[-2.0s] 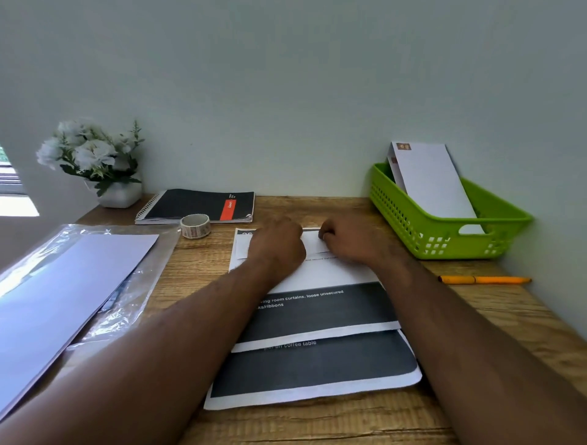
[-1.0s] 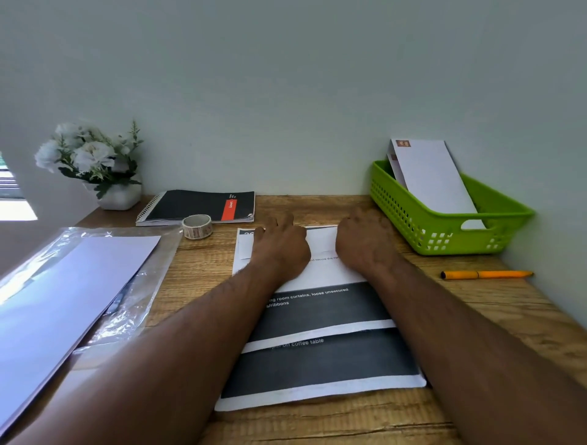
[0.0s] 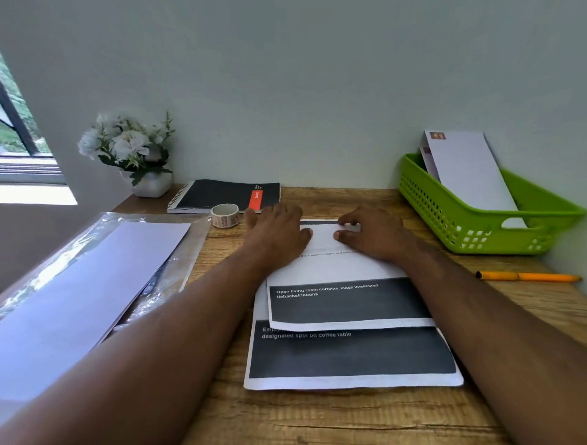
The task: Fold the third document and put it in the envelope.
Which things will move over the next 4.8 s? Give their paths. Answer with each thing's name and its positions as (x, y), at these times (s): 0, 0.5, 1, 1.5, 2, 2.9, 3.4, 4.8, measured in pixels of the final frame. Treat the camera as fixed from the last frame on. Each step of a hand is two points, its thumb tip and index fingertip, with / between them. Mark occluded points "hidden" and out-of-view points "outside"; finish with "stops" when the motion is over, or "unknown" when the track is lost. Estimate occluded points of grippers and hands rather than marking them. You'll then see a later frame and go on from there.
printed document with dark band reading 'Open living room curtains': (332, 271) (331, 270) (329, 244) (324, 249) (323, 252) (339, 248) (317, 246) (321, 231)
left hand: (305, 225)/(299, 216) (312, 229)/(299, 221) (308, 204)/(309, 199) (308, 223)/(315, 228) (320, 231)/(316, 222) (320, 232)/(324, 213) (282, 235)/(278, 220) (291, 235)/(296, 228)
right hand: (332, 230)/(337, 220) (331, 230)/(330, 219) (344, 206)/(347, 198) (331, 229)/(329, 230) (327, 233)/(321, 225) (372, 230)/(372, 224) (343, 232)/(346, 236) (348, 235)/(330, 231)

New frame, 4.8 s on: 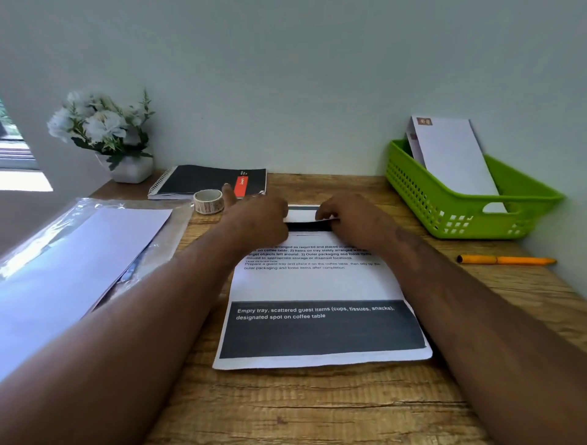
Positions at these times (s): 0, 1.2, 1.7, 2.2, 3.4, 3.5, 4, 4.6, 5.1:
printed document with dark band reading 'Open living room curtains': (306, 217) (317, 224) (320, 223) (316, 220) (331, 220) (335, 221) stops
left hand: (276, 221)/(282, 215) (306, 220)/(303, 202) (314, 218)/(311, 201) (301, 216)/(293, 200) (327, 230)/(326, 211) stops
right hand: (334, 222)/(316, 217) (332, 215)/(329, 203) (325, 216)/(321, 204) (353, 212)/(351, 204) (352, 214)/(343, 201) (349, 211)/(343, 206) (349, 206)/(344, 202) (353, 204)/(343, 196) (363, 207)/(359, 209)

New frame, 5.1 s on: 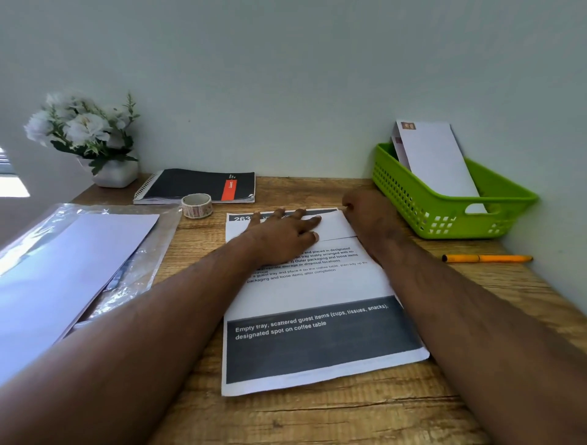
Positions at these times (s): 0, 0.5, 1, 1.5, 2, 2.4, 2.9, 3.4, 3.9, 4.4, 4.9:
printed document with dark band reading 'Open living room curtains': (325, 227) (318, 230) (260, 241) (266, 245) stops
long white envelope: (60, 275) (60, 275) (60, 275) (95, 289) (57, 161) (248, 115) (277, 195) (250, 193) (223, 193) (233, 196) (234, 182)
left hand: (316, 231)/(319, 213) (315, 231)/(316, 212) (233, 207)/(230, 197) (123, 274)/(74, 282) (3, 153)/(0, 154) (195, 90)/(212, 110) (257, 184)/(261, 175) (210, 147)/(272, 176) (186, 146)/(242, 166) (203, 152)/(250, 173) (222, 151)/(260, 165)
right hand: (351, 209)/(348, 211) (328, 216)/(330, 206) (278, 201)/(277, 181) (118, 273)/(124, 256) (153, 189)/(151, 180) (266, 194)/(289, 131) (286, 214)/(296, 173) (274, 221)/(276, 189) (256, 229)/(251, 217) (274, 212)/(266, 210) (281, 205)/(271, 185)

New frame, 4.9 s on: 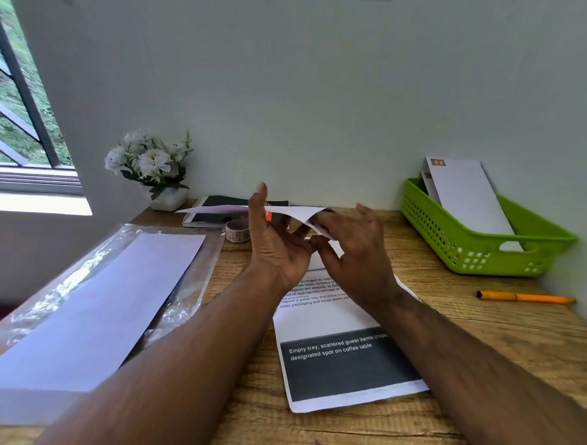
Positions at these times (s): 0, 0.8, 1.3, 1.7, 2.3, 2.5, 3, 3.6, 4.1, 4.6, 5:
printed document with dark band reading 'Open living room curtains': (321, 260) (321, 260) (321, 260) (322, 258) (369, 206) (363, 244) (346, 239) (318, 251) (329, 243) hidden hidden
long white envelope: (275, 211) (262, 215) (261, 207) (242, 207) (235, 202) (231, 203) (230, 206) (234, 205) (272, 216) (317, 261) (312, 242)
left hand: (272, 186)/(303, 199) (226, 175)/(269, 185) (256, 178)/(282, 191) (216, 181)/(249, 187) (206, 178)/(240, 183) (203, 179)/(239, 182) (203, 181)/(242, 189) (206, 182)/(247, 191) (244, 183)/(292, 198) (300, 216)/(295, 213) (333, 280)/(317, 278)
right hand: (320, 235)/(313, 216) (291, 296)/(284, 238) (307, 274)/(293, 229) (331, 265)/(334, 242) (395, 208)/(388, 206) (368, 230)/(365, 234) (363, 227)/(357, 228) (357, 262)/(338, 228) (321, 250)/(337, 222) (330, 307)/(317, 265) (325, 286)/(322, 262)

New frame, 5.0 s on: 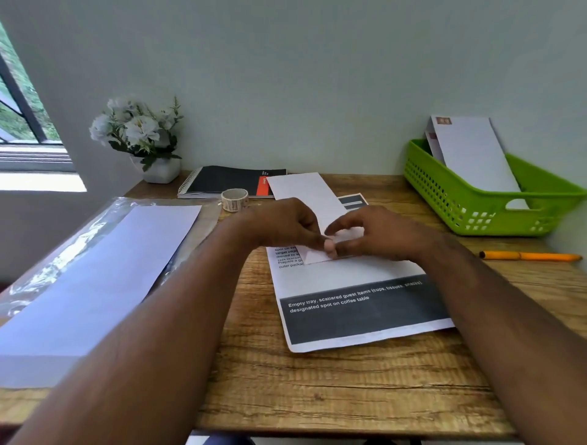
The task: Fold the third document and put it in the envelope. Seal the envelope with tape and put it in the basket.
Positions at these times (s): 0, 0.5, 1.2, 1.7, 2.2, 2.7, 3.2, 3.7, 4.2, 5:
long white envelope: (310, 206) (318, 211) (308, 203) (326, 213) (317, 204) (310, 200) (307, 200) (312, 181) (334, 185) (315, 241)
left hand: (332, 245)/(316, 244) (321, 257)/(321, 244) (346, 246)/(351, 243) (314, 255)/(315, 247) (328, 248)/(328, 236) (343, 244)/(342, 241) (341, 248)/(348, 237) (329, 204)/(336, 204) (258, 175)/(238, 143) (240, 201)/(239, 194)
right hand: (324, 251)/(321, 227) (350, 246)/(368, 198) (353, 246)/(369, 200) (347, 251)/(353, 191) (358, 249)/(369, 201) (358, 259)/(348, 238) (359, 253)/(350, 238) (342, 211)/(339, 203) (405, 170)/(435, 148) (343, 240)/(341, 218)

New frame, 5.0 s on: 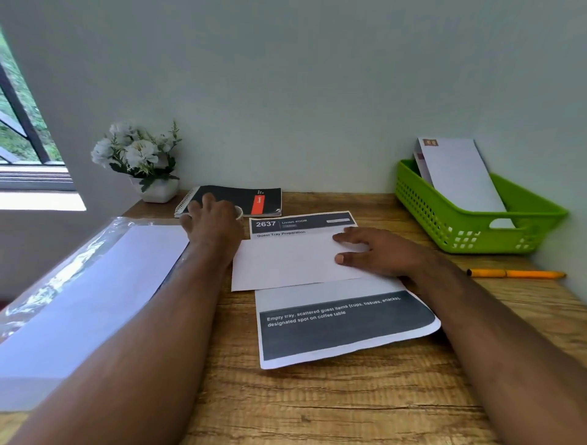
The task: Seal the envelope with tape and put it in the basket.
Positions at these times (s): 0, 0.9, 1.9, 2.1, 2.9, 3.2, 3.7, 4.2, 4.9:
small roll of patterned tape: (235, 213) (334, 213) (331, 212) (330, 213) (331, 219) (329, 217) (322, 216) (241, 222) (232, 227)
small stamp-like piece of tape: hidden hidden hidden hidden (340, 213) (341, 207) (351, 197) (345, 200) (323, 217)
left hand: (235, 220)/(234, 214) (337, 233)/(342, 221) (338, 228)/(340, 222) (335, 231)/(338, 223) (332, 235)/(337, 226) (334, 229)/(333, 228) (326, 225)/(325, 222) (241, 223)/(238, 222) (317, 220)/(314, 203)
right hand: (334, 258)/(333, 237) (335, 223)/(335, 194) (340, 217)/(337, 210) (339, 214)/(338, 210) (345, 207)/(345, 206) (350, 201)/(352, 202) (359, 192)/(362, 193) (352, 199)/(354, 201) (330, 220)/(329, 217)

